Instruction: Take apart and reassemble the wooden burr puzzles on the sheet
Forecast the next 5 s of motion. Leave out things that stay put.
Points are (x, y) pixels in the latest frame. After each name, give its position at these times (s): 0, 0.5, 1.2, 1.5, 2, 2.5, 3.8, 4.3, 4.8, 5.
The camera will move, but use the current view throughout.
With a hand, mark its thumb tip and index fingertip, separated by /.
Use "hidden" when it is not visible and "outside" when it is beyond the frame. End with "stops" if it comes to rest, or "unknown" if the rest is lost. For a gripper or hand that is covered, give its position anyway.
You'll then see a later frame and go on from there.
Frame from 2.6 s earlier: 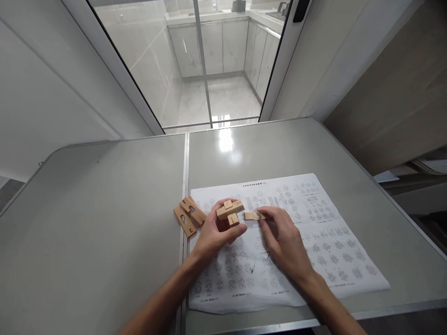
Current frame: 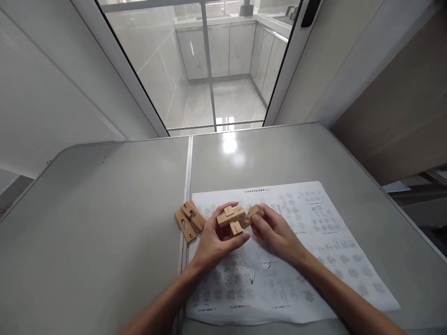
wooden burr puzzle of square bars: (232, 220) (233, 219) (233, 219) (234, 220) (238, 227) (239, 227) (244, 237) (244, 240) (256, 211) (278, 184)
notched square wooden bar: (254, 214) (253, 214) (251, 216) (249, 219) (248, 226) (248, 227) (244, 237) (247, 245) hidden hidden
left hand: (250, 236)/(238, 207) (252, 237)/(237, 207) (251, 236)/(238, 206) (252, 235)/(239, 207) (252, 242)/(244, 210) (254, 243)/(245, 213) (262, 268)/(255, 223) (255, 254)/(253, 226) (253, 248)/(242, 208) (246, 236)/(238, 208)
right hand: (252, 216)/(256, 226) (253, 217)/(251, 219) (253, 221)/(251, 215) (251, 224)/(245, 217) (251, 228)/(240, 223) (252, 230)/(240, 225) (251, 233)/(256, 245) (249, 231)/(263, 247) (263, 203)/(259, 222) (282, 188)/(275, 195)

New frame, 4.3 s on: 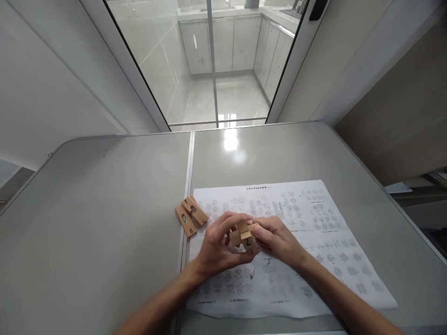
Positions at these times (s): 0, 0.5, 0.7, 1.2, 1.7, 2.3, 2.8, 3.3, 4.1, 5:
wooden burr puzzle of square bars: (244, 235) (256, 207) (280, 181) (312, 179) (316, 181) stops
flat slotted wooden piece marked 1: (193, 211) (193, 211) (193, 211) (193, 211) (196, 215) (206, 213) (253, 217) (249, 213) (250, 199) (253, 215)
flat slotted wooden piece marked 2: (186, 221) (186, 221) (186, 221) (186, 221) (189, 225) (199, 224) (242, 224) (237, 218) (230, 208) (234, 209)
flat slotted wooden piece with side notch: (201, 212) (201, 212) (201, 212) (201, 212) (203, 215) (211, 215) (256, 220) (249, 218) stops
left hand: (255, 249)/(253, 221) (253, 243)/(243, 203) (247, 231)/(239, 204) (231, 221)/(231, 209) (209, 223)/(189, 197) (213, 219)/(197, 194) (255, 229)/(248, 195) (243, 237)/(237, 201) (239, 223)/(224, 189) (238, 232)/(230, 191)
right hand: (249, 227)/(263, 243) (264, 199)/(259, 218) (283, 185)/(276, 192) (306, 175)/(302, 184) (311, 177)/(303, 186) (278, 188)/(279, 192) (261, 199)/(261, 205) (246, 219)/(251, 210) (258, 201)/(254, 206) (258, 208)/(256, 218)

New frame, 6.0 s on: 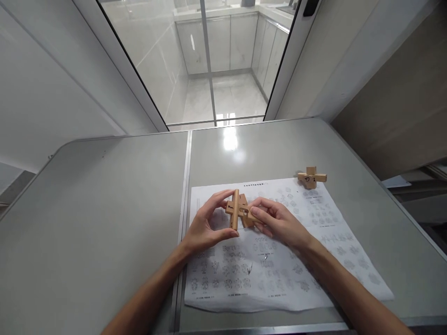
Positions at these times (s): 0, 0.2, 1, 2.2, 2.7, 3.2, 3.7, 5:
flat slotted wooden piece marked 1: (241, 211) (240, 211) (233, 213) (233, 213) (255, 185) (254, 186) (252, 188) (242, 193)
flat slotted wooden piece marked 2: (235, 210) (234, 210) (240, 216) (241, 218) (261, 193) (259, 193) (258, 195) (249, 200)
flat slotted wooden piece with side notch: (245, 214) (245, 214) hidden hidden (245, 211) (240, 223) (236, 216) (228, 215)
left hand: (241, 235)/(235, 193) (241, 237)/(233, 193) (247, 246)/(239, 198) (249, 250)/(237, 198) (230, 219)/(250, 210) (239, 230)/(241, 220) (234, 223)/(226, 216) (227, 215)/(235, 216)
right hand: (250, 207)/(250, 218) (250, 207)/(248, 217) (245, 208)/(242, 220) (247, 211)/(242, 222) (266, 188)/(268, 204) (265, 189)/(264, 203) (263, 191)/(263, 204) (253, 198)/(253, 209)

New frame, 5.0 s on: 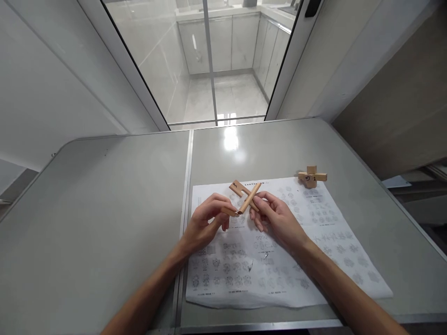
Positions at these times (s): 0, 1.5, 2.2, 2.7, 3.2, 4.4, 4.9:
flat slotted wooden piece marked 1: (243, 192) (239, 197) (234, 210) (235, 232) (233, 224) (240, 226) (240, 224)
flat slotted wooden piece marked 2: (250, 198) (248, 200) (243, 209) (230, 236) (233, 225) stops
flat slotted wooden piece with side notch: (230, 212) (240, 225) (238, 229) (228, 239) (233, 224) (239, 229) (239, 227)
left hand: (228, 213)/(236, 214) (241, 224)/(247, 223) (241, 226)/(238, 220) (234, 219)/(234, 226) (240, 250)/(240, 202) (246, 260)/(244, 203) (246, 254)/(244, 205)
right hand: (254, 196)/(254, 208) (253, 204)/(248, 207) (244, 212)/(248, 225) (240, 229)/(248, 244) (244, 222)/(252, 234) (249, 224)/(267, 235) (248, 222)/(265, 232)

